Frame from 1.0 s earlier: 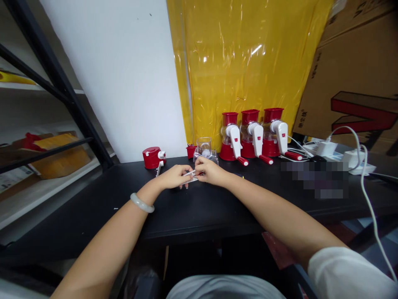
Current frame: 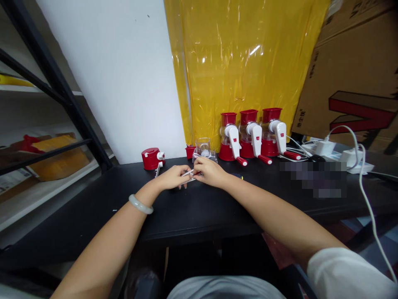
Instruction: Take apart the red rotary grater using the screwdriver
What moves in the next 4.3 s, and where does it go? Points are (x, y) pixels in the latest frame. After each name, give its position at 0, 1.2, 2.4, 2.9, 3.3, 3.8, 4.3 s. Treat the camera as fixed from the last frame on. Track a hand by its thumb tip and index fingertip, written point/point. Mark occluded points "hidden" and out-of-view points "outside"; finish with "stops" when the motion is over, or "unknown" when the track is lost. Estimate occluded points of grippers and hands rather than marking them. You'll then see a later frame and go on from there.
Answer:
right hand: (194, 176)/(195, 176) (194, 178)/(193, 179) (192, 176)/(192, 174) (193, 175)/(193, 175) (193, 175)/(192, 176) (199, 168)/(199, 169) (209, 178)/(204, 175)

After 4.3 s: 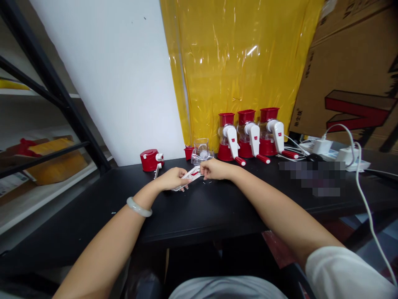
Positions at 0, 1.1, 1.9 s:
left hand: (195, 182)/(190, 182) (198, 185)/(195, 183) (198, 186)/(198, 177)
right hand: (208, 178)/(204, 176) (199, 176)/(197, 172) (199, 180)/(196, 174)

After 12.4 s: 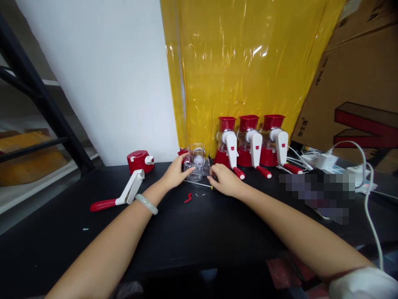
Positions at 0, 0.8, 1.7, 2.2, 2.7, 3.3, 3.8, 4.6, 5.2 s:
clear plastic grater housing: (198, 164) (199, 165) (184, 142) (174, 158) (157, 149) (148, 152) (150, 152) (150, 152) (154, 156)
black and yellow screwdriver: (211, 187) (212, 189) (211, 188) (208, 185) (208, 157) (206, 167) (205, 169) (204, 168) (210, 163)
left hand: (195, 169)/(191, 154) (196, 170)/(190, 153) (189, 158)/(170, 137) (165, 154)/(173, 153) (140, 150)/(154, 149) (151, 152)/(149, 152) (152, 152)/(152, 153) (152, 152)/(151, 154) (157, 156)/(158, 157)
right hand: (209, 178)/(211, 178) (210, 181)/(213, 180) (209, 184)/(214, 182) (217, 190)/(217, 188) (217, 168)/(219, 165) (221, 173)/(219, 169) (219, 175)/(218, 171) (217, 173)/(216, 169) (246, 143)/(230, 156)

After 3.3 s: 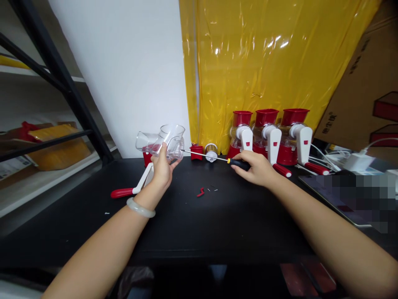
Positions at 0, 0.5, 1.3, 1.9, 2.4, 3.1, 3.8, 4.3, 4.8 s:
clear plastic grater housing: (164, 143) (165, 143) (165, 143) (169, 147) (167, 146) (167, 147) (169, 147) (177, 143) (192, 150)
black and yellow screwdriver: (221, 159) (220, 162) (220, 160) (226, 156) (223, 156) (222, 155) (223, 153) (230, 149) (246, 151)
left hand: (166, 143)/(163, 144) (167, 143)/(166, 145) (167, 143)/(166, 146) (172, 147)/(172, 149) (170, 147)/(171, 148) (170, 147)/(171, 148) (170, 146)/(173, 148) (175, 147)/(177, 148) (197, 158)/(194, 156)
right hand: (235, 167)/(233, 163) (234, 169)/(232, 165) (232, 167)/(230, 163) (265, 136)/(246, 151) (251, 143)/(247, 155) (248, 146)/(246, 153) (254, 145)/(248, 144) (260, 136)/(261, 138) (280, 134)/(276, 145)

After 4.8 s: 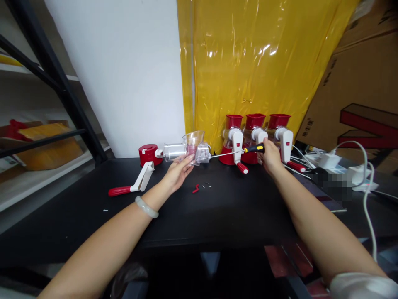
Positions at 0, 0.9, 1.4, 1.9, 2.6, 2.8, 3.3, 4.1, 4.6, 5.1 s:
right hand: (265, 137)/(262, 146) (269, 140)/(259, 147) (254, 147)/(255, 151) (260, 150)/(257, 150) (251, 146)/(255, 151) (252, 149)/(255, 148) (255, 145)/(254, 152) (256, 149)/(255, 147) (253, 148)/(254, 148) (255, 143)/(252, 150)

